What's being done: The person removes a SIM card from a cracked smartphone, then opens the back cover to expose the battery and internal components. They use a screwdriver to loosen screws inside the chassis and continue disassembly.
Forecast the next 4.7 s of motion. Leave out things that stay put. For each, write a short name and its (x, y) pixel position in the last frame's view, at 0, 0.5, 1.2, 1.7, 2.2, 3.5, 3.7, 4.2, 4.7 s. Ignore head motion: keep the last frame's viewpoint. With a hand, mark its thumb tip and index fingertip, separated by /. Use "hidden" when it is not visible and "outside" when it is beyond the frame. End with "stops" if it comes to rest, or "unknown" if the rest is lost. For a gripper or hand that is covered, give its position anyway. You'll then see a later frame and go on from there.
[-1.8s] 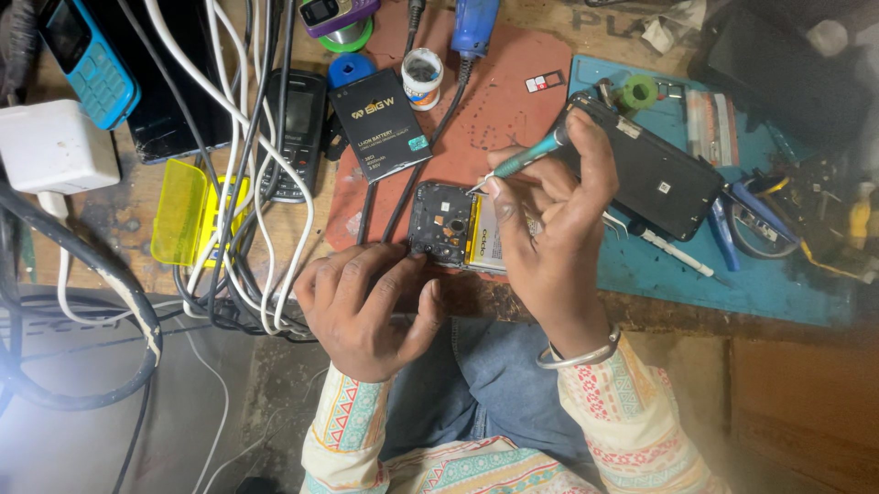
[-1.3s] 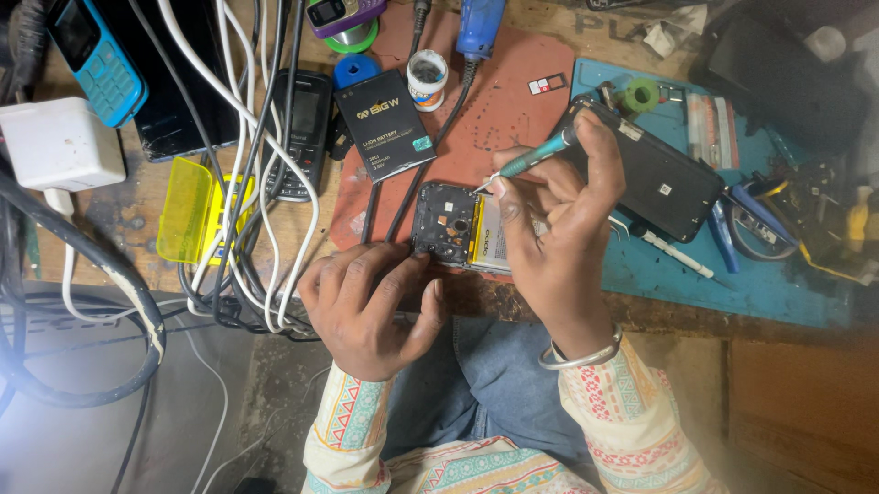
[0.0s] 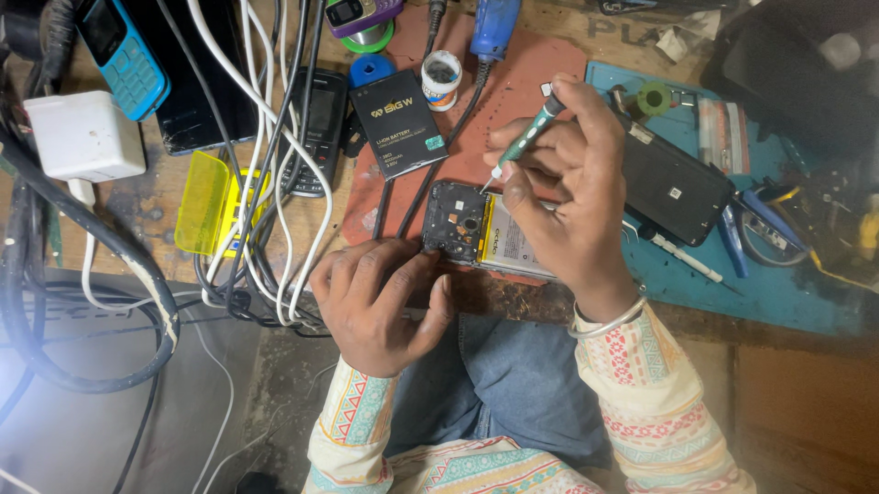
green precision screwdriver: (522, 141) (725, 110) (594, 189) (528, 218) (507, 221) (518, 213) (555, 207) (534, 219) (527, 218)
left hand: (443, 275)/(427, 254) (442, 276)/(427, 256) (443, 275)/(430, 255) (443, 277)/(430, 253) (447, 272)/(430, 249) (496, 266)/(440, 235) (492, 280)/(423, 254) (408, 276)/(393, 267) (409, 276)/(395, 266)
right hand: (508, 169)/(564, 87) (703, 132)/(851, 72) (586, 208)/(694, 144) (509, 245)/(573, 185) (500, 248)/(532, 188) (502, 240)/(554, 167) (547, 231)/(629, 160) (527, 235)/(597, 173) (516, 240)/(576, 184)

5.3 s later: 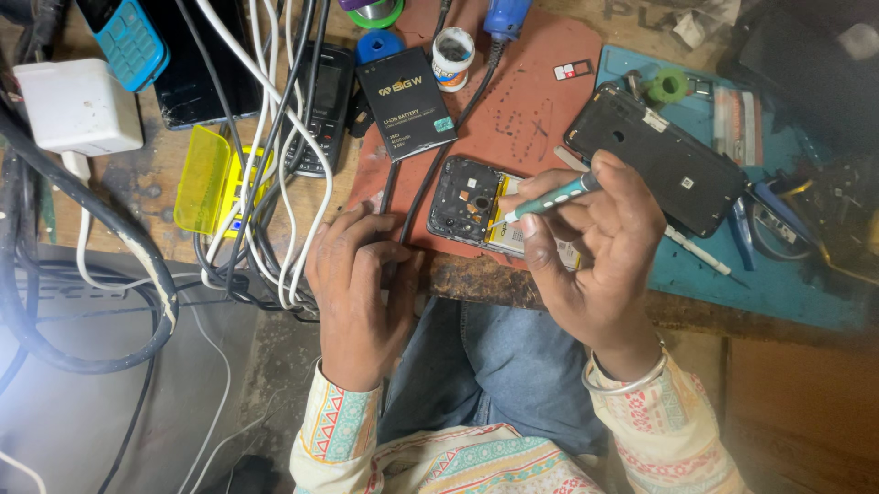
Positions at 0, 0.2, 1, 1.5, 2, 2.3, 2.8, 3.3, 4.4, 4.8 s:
green precision screwdriver: (544, 202) (536, 195) (486, 174) (487, 174) (494, 164) (501, 167) (740, 125) (788, 144) (471, 153) (460, 164)
left hand: (414, 260)/(398, 253) (413, 261)/(399, 254) (460, 229)/(449, 181) (461, 217)/(455, 188) (486, 217)/(425, 194) (474, 258)/(405, 212) (464, 268)/(405, 216) (463, 267)/(407, 215) (450, 245)/(413, 209) (454, 203)/(444, 173)
right hand: (529, 226)/(599, 168) (520, 217)/(589, 160) (481, 195)/(505, 121) (469, 201)/(511, 126) (476, 191)/(515, 111) (486, 195)/(540, 117) (696, 160)/(827, 102) (749, 180)/(849, 149) (456, 183)/(497, 112) (447, 205)/(485, 120)

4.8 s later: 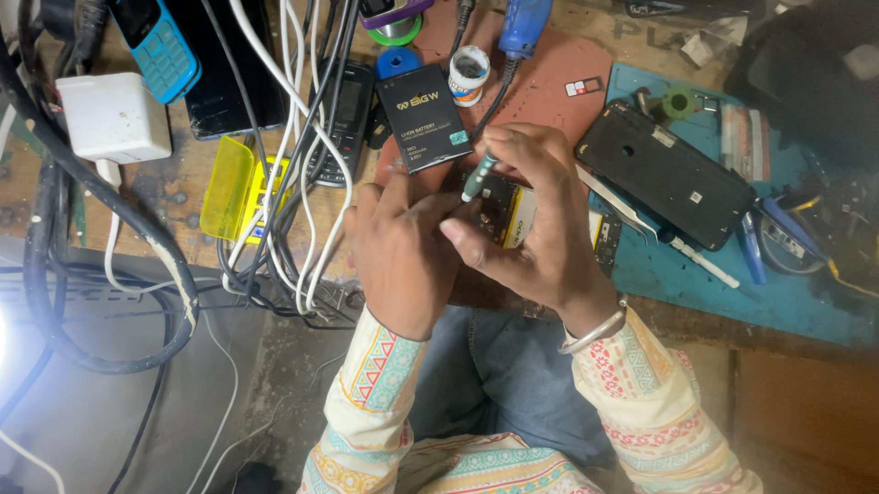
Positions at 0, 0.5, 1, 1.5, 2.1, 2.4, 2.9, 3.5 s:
green precision screwdriver: (477, 177) (484, 170) (482, 179) (512, 159) (512, 159) (532, 131) (516, 140) (496, 149)
left hand: (467, 214)/(458, 185) (473, 213)/(448, 202) (472, 222)/(451, 185) (478, 262)/(403, 233) (475, 263)/(404, 244) (473, 261)/(405, 247) (472, 263)/(405, 246) (459, 247)/(412, 235)
right hand: (462, 215)/(503, 135) (461, 204)/(508, 128) (478, 200)/(507, 128) (497, 194)/(561, 118) (498, 190)/(561, 112) (511, 164)/(588, 91) (506, 166)/(567, 92) (486, 172)/(522, 103)

